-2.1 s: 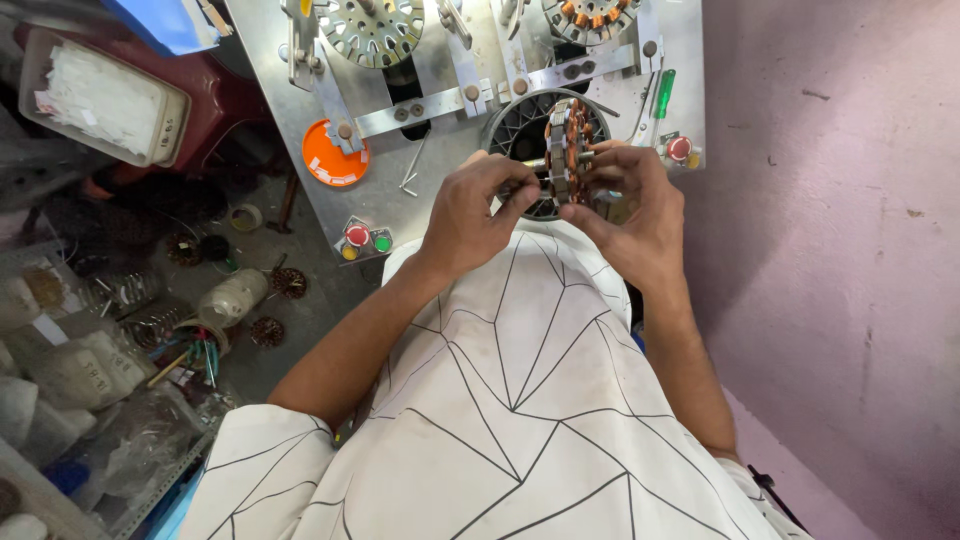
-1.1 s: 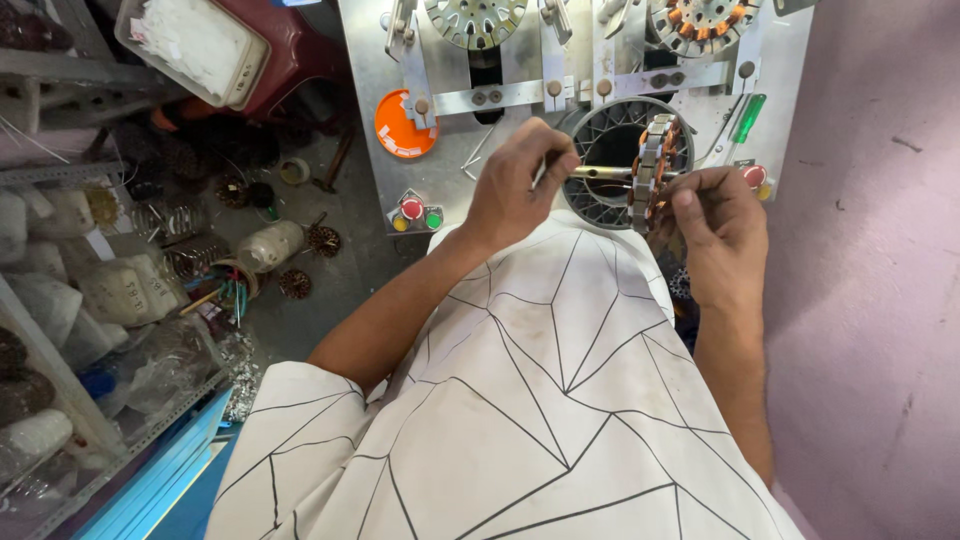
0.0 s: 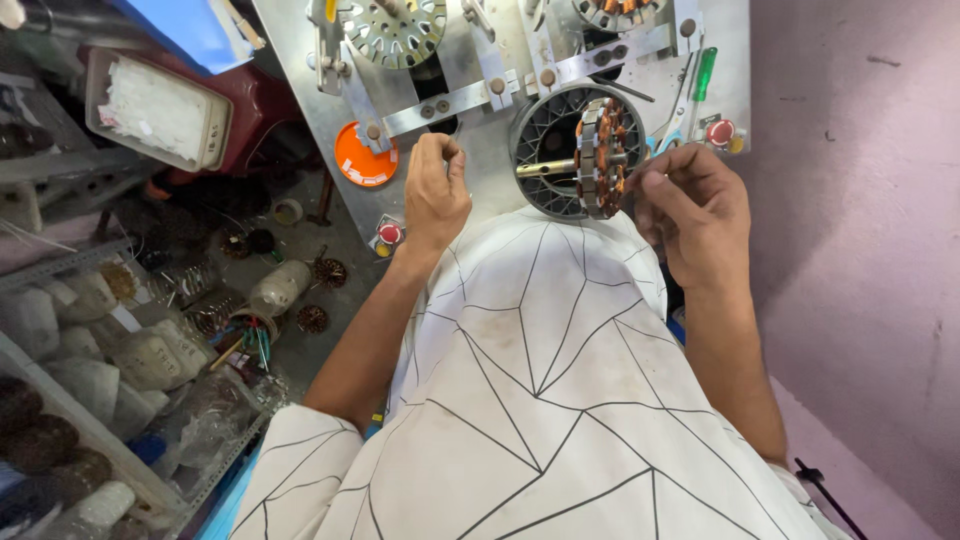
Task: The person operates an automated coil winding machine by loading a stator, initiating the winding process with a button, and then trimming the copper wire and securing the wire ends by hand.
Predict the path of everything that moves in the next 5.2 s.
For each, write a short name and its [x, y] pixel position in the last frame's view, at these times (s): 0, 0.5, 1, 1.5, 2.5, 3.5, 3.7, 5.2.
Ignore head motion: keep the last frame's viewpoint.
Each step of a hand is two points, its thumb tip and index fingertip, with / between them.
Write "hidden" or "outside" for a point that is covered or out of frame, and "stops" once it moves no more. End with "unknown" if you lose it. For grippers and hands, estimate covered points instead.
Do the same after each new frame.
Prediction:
copper-wound stator with shaft: [602, 158] [606, 159] [606, 159] [608, 161] [609, 159] [599, 156] [597, 157] [570, 142]
thin white insulating sleeve: [450, 153] [591, 230] [612, 203] [614, 183] [607, 180] [599, 181] hidden hidden
left hand: [463, 156]/[454, 153] [588, 238]/[589, 225] [581, 215]/[578, 200] [567, 185]/[569, 175] [589, 204]/[579, 195] [589, 197]/[581, 187] [592, 199]/[581, 190] [585, 204]/[604, 190]
right hand: [648, 177]/[654, 175] [604, 243]/[611, 220] [635, 201]/[648, 199] [638, 182]/[650, 181] [624, 179]/[634, 173] [618, 180]/[623, 172] [616, 180]/[621, 167] [615, 201]/[617, 189]

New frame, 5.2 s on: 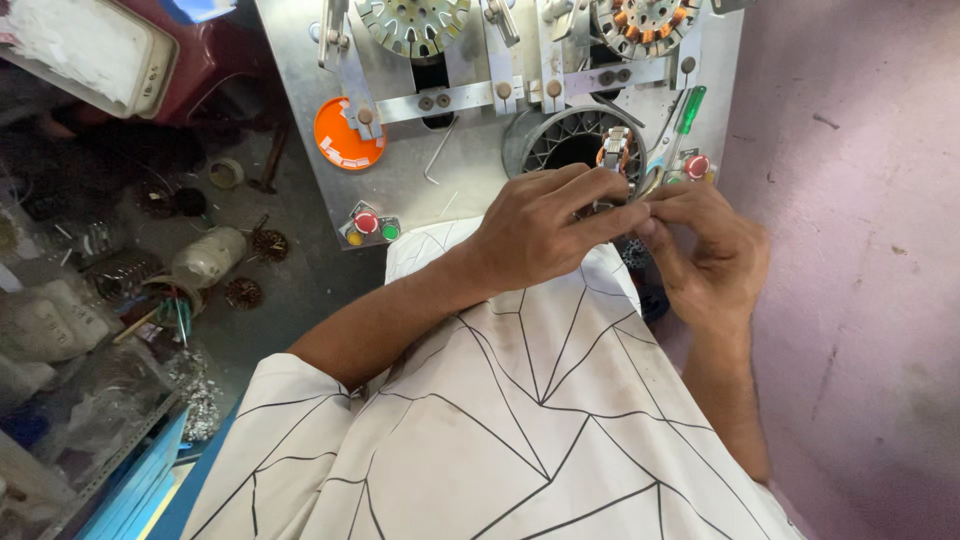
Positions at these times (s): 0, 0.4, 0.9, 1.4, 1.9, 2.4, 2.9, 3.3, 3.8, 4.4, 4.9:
copper-wound stator with shaft: [614, 159] [622, 159] [630, 180] [620, 174] [617, 176] [615, 177] [619, 178] [616, 176] stops
left hand: [618, 221]/[644, 210] [634, 225]/[653, 212] [580, 166]/[585, 160] [581, 190]/[581, 184] [584, 194]/[580, 190] [585, 194]/[582, 191] [587, 199]/[586, 193] [588, 200]/[582, 196] [575, 199]/[565, 147] [585, 197]/[580, 186] [561, 200]/[561, 170]
right hand: [639, 220]/[644, 210] [646, 225]/[656, 214] [668, 200]/[668, 205] [646, 197]/[651, 190] [650, 199]/[650, 195] [639, 196]/[644, 192] [647, 197]/[656, 191] [634, 196]/[639, 189] [638, 192]/[645, 187] [639, 206]/[649, 195] [597, 223]/[644, 164]

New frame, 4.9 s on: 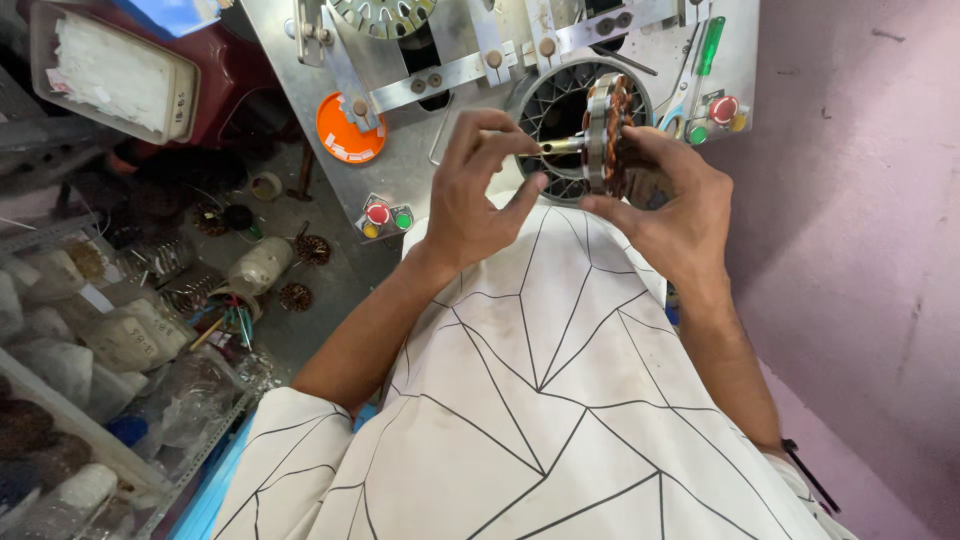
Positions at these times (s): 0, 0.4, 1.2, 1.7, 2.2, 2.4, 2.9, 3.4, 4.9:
copper-wound stator with shaft: [607, 138] [608, 134] [606, 119] [637, 123] [666, 126] stops
left hand: [540, 181]/[533, 149] [570, 163]/[554, 157] [512, 160]/[497, 161] [523, 177]/[514, 171] [579, 191]/[583, 164] [575, 191]/[577, 177] [466, 110]/[462, 89] [357, 32]/outside [318, 182]/[308, 142]
right hand: [584, 201]/[628, 130] [582, 193]/[624, 134] [600, 180]/[604, 150] [547, 176]/[550, 171] [571, 177]/[580, 170] [591, 181]/[599, 176] [594, 175]/[608, 176] [607, 179]/[617, 175] [360, 45]/outside

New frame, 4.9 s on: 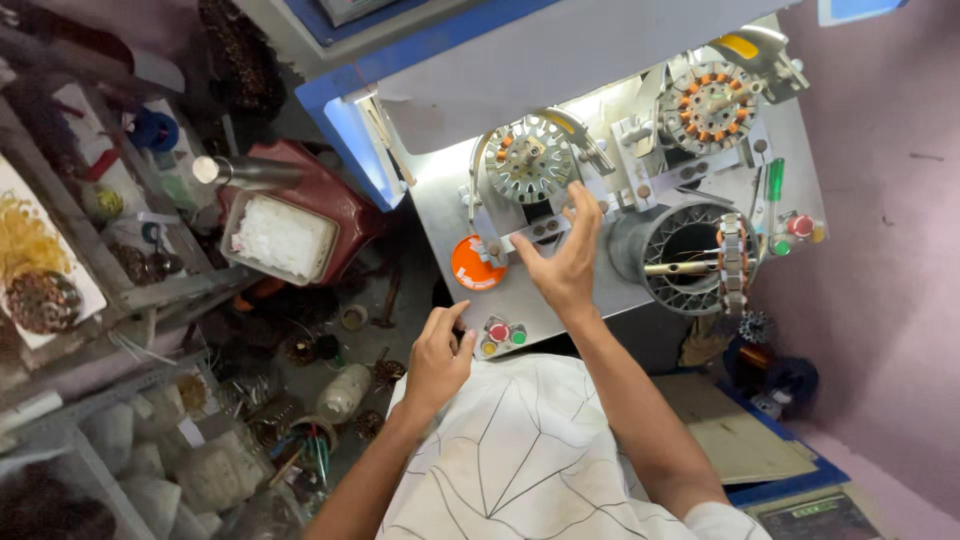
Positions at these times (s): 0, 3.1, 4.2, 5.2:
copper-wound stator with shaft: [732, 264] [732, 264] [732, 264] [653, 292]
left hand: [470, 334]/[465, 303] outside [346, 344]/[346, 340] [637, 324]/[632, 314]
right hand: [517, 237]/[572, 190] [490, 70]/[485, 67] [524, 424]/[524, 416] [726, 322]/[732, 308]

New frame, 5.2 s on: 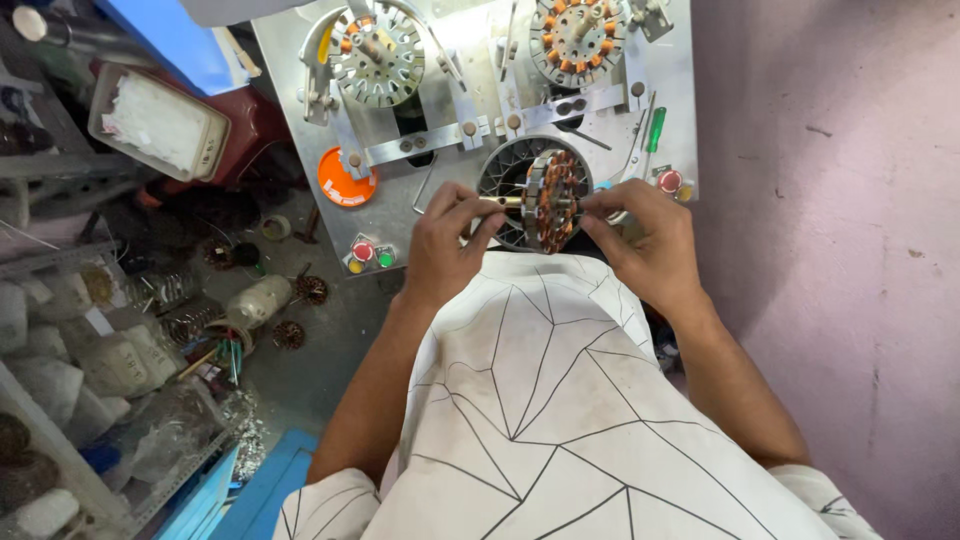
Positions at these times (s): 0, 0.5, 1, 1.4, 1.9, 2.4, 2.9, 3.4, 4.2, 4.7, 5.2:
copper-wound stator with shaft: [552, 201] [547, 196] [541, 190] [541, 190] [559, 191] [571, 190] [563, 191] [567, 188] [574, 195] [568, 185] [568, 185]
left hand: [502, 215]/[497, 205] [495, 211]/[489, 196] [548, 198]/[551, 179] [530, 195]/[528, 193] [537, 201]/[535, 195] [539, 203]/[540, 198] [536, 203]/[529, 193] [540, 205]/[536, 195] [542, 209]/[539, 179] [606, 240]/[615, 231] [539, 259]/[544, 248]
right hand: [586, 215]/[591, 199] [529, 208]/[525, 201] [561, 189]/[560, 180] [562, 192]/[564, 190] [630, 191]/[640, 192] [628, 190]/[640, 191] [581, 212]/[586, 199] [582, 212]/[586, 198] [651, 209]/[657, 204] [678, 240]/[686, 245] [582, 252]/[580, 241]

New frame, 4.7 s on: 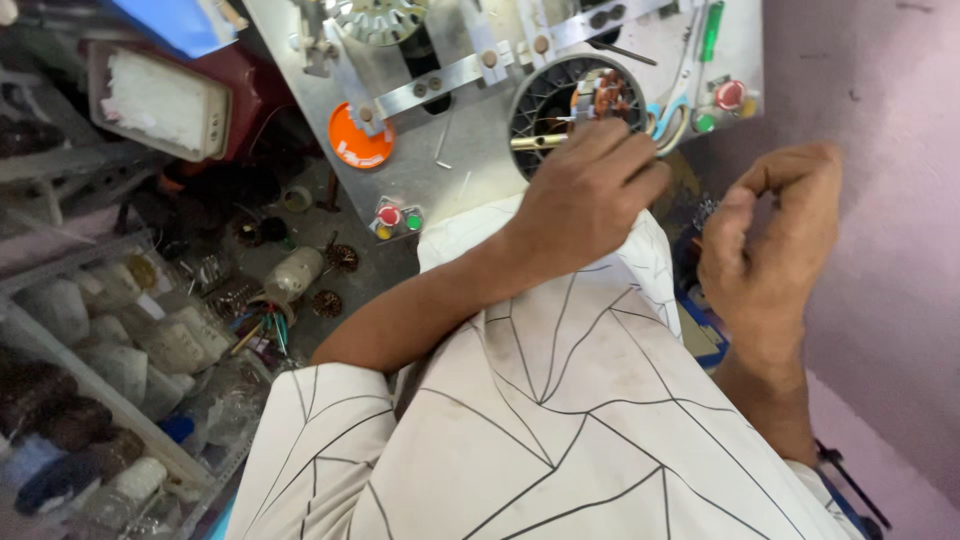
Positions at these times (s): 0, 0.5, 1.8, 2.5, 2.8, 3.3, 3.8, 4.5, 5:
copper-wound stator with shaft: [600, 112] [600, 112] [600, 112] [600, 137] [598, 139] [605, 140] [614, 142] [629, 141] [613, 132]
thin white insulating sleeve: [463, 185] [463, 185] hidden [612, 129] [632, 126] hidden hidden [780, 90] hidden
left hand: [649, 190]/[661, 179] [572, 220]/[577, 207] [597, 204]/[596, 184] [569, 130]/[569, 121] [566, 132]/[565, 123] [572, 133]/[577, 121] [569, 127]/[568, 119] [645, 164]/[640, 144] [564, 105]/[558, 102]
right hand: [741, 183]/[751, 188] [621, 203]/[618, 191] [607, 196]/[621, 179] [643, 124]/[652, 111] [656, 122]/[657, 120] [620, 126]/[626, 115] [637, 127]/[648, 127] [778, 101]/[769, 104] [634, 168]/[634, 147]

